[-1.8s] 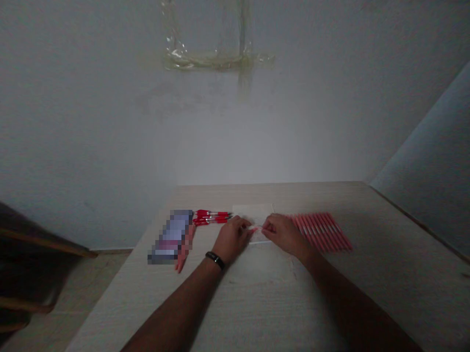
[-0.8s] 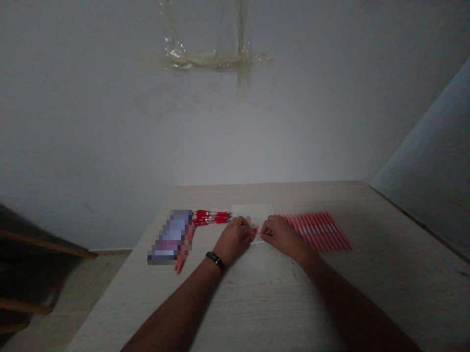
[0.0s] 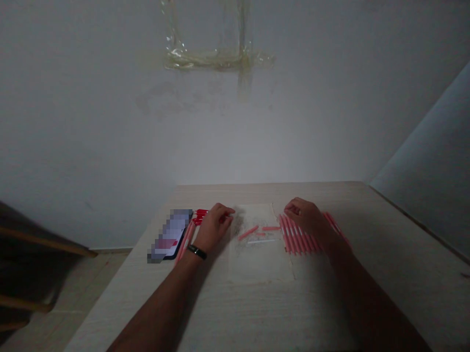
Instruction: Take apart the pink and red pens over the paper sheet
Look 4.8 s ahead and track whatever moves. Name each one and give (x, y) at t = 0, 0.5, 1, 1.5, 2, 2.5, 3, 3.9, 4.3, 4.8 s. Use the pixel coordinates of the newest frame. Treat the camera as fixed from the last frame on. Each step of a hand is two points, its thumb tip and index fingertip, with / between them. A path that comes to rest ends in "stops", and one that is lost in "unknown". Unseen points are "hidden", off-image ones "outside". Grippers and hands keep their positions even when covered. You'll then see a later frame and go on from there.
left hand: (233, 218)/(236, 215) (222, 213)/(223, 215) (225, 216)/(227, 219) (231, 214)/(230, 217) (235, 215)/(229, 226) (250, 230)/(252, 231) (255, 234)/(254, 237) (253, 229)/(252, 231) (252, 231)/(253, 233) (255, 234)/(253, 232)
right hand: (288, 211)/(289, 214) (292, 209)/(296, 215) (287, 208)/(302, 221) (284, 214)/(301, 222) (283, 209)/(298, 221) (272, 225)/(270, 226) (265, 233)/(265, 234) (267, 229)/(264, 229) (262, 233)/(261, 233) (257, 234)/(257, 233)

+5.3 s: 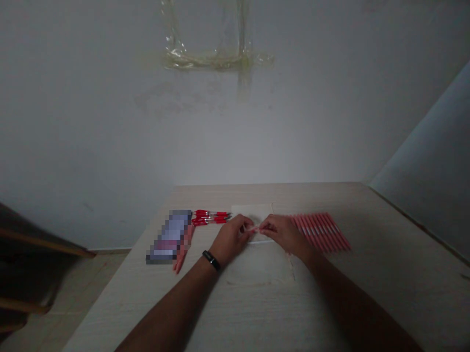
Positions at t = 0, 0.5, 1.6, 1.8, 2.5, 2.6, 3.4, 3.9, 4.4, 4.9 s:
small pink pen end cap: (258, 229) (259, 228) (262, 226) (261, 224) (252, 220) (253, 221) hidden hidden hidden hidden
white pen ink refill: (259, 242) (259, 242) (259, 242) (259, 242) (259, 242) (259, 242) (261, 242) (260, 236) (257, 226) (256, 228)
left hand: (255, 231)/(253, 228) (245, 238)/(249, 229) (247, 236)/(253, 233) (249, 235)/(252, 232) (247, 230)/(249, 224) (247, 230)/(248, 225) (254, 246)/(255, 244) (248, 235)/(251, 238) (248, 229)/(250, 233) (246, 230)/(250, 232)
right hand: (260, 231)/(260, 231) (267, 225)/(266, 225) (266, 226)/(265, 227) (267, 227)/(259, 220) (274, 227)/(273, 230) (274, 228)/(275, 231) (274, 235)/(274, 239) (277, 227)/(272, 225) stops

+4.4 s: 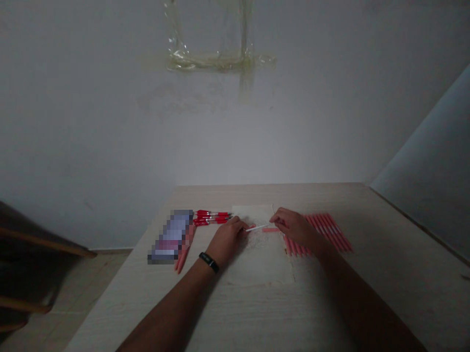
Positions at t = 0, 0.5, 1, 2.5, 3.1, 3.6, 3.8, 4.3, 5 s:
pink pen front barrel: (271, 230) (271, 230) (270, 229) (275, 218) (263, 232) (260, 233) (260, 234) (265, 228) (269, 223)
white pen ink refill: (258, 227) (257, 228) (257, 232) (256, 226) (252, 234) (249, 234) (248, 235) (251, 225) (263, 221)
left hand: (249, 230)/(251, 233) (247, 231)/(251, 233) (248, 232)/(252, 235) (243, 233)/(245, 233) (248, 234)/(252, 236) (248, 236)/(252, 232) (247, 237)/(253, 232) (249, 230)/(251, 220) (245, 239)/(249, 229)
right hand: (279, 224)/(272, 224) (278, 227)/(272, 226) (271, 230)/(264, 226) (276, 220)/(276, 219) (264, 233)/(265, 233) (261, 236)/(261, 235) (261, 236)/(262, 235) (265, 231)/(263, 230) (268, 226)/(265, 223)

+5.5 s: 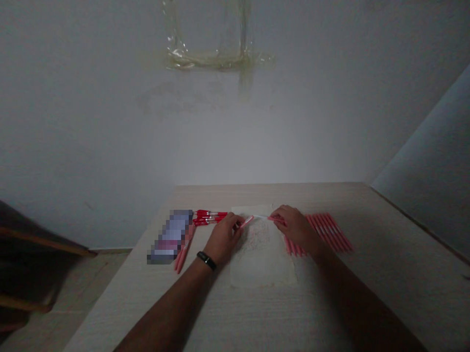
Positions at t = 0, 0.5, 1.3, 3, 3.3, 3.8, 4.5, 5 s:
pink pen rear barrel: (245, 224) (250, 229) stops
pink pen front barrel: (276, 220) (270, 224) (270, 224) (269, 224) (268, 225) (262, 215) (228, 221) (229, 220)
left hand: (242, 228)/(245, 226) (245, 232)/(250, 230) (245, 230)/(250, 231) (247, 228)/(250, 230) (247, 230)/(248, 230) (256, 235)/(253, 234) (254, 232)/(250, 229) (254, 230)/(250, 228)
right hand: (277, 221)/(273, 220) (272, 225)/(265, 224) (270, 227)/(269, 222) (268, 224)/(273, 229) (267, 225)/(274, 231) (267, 224)/(265, 224) (263, 234)/(261, 232) (265, 232)/(260, 230)

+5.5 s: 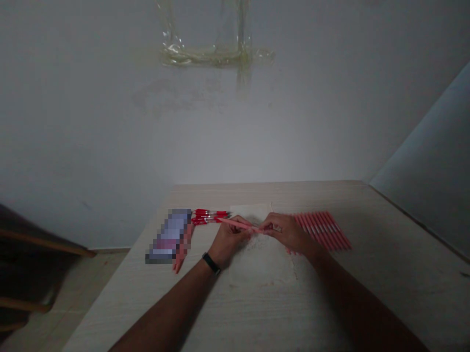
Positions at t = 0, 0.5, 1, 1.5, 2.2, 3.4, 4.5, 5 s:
pink pen rear barrel: (251, 229) (251, 227) (259, 221) (268, 223) (263, 234) (253, 220) (256, 224) (256, 225)
pink pen front barrel: (229, 222) (230, 218) (236, 222) (255, 236) (253, 246) (230, 214) stops
left hand: (255, 231)/(251, 229) (254, 230)/(251, 228) (249, 225)/(246, 220) (249, 237)/(255, 237) (241, 245)/(253, 237) (240, 215)/(242, 217) stops
right hand: (262, 232)/(261, 232) (264, 231)/(261, 232) (268, 223)/(269, 223) (262, 226)/(263, 232) (258, 236)/(260, 240) (264, 225)/(259, 219) (266, 228)/(261, 224) (265, 229)/(263, 228)

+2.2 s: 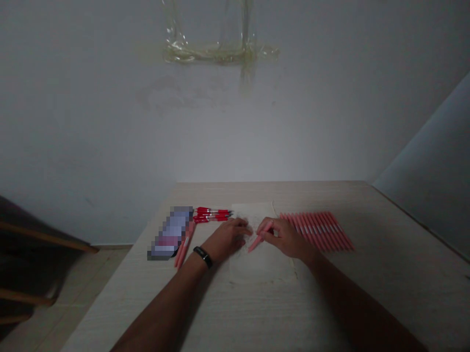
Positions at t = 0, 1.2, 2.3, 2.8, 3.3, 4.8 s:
pink pen rear barrel: (264, 233) (255, 218) (257, 222) (257, 223) (258, 223) (351, 239)
pink pen front barrel: (254, 244) (232, 212) (234, 213) (234, 214) (235, 214) (340, 220)
left hand: (242, 243)/(254, 236) (241, 213)/(244, 215) (240, 212)/(243, 215) (242, 214)/(245, 217) (244, 215)/(246, 219) (249, 244)/(255, 233)
right hand: (260, 235)/(261, 239) (266, 223)/(261, 218) (268, 226)/(263, 223) (267, 228)/(265, 226) (269, 227)/(265, 224) (355, 233)/(357, 239)

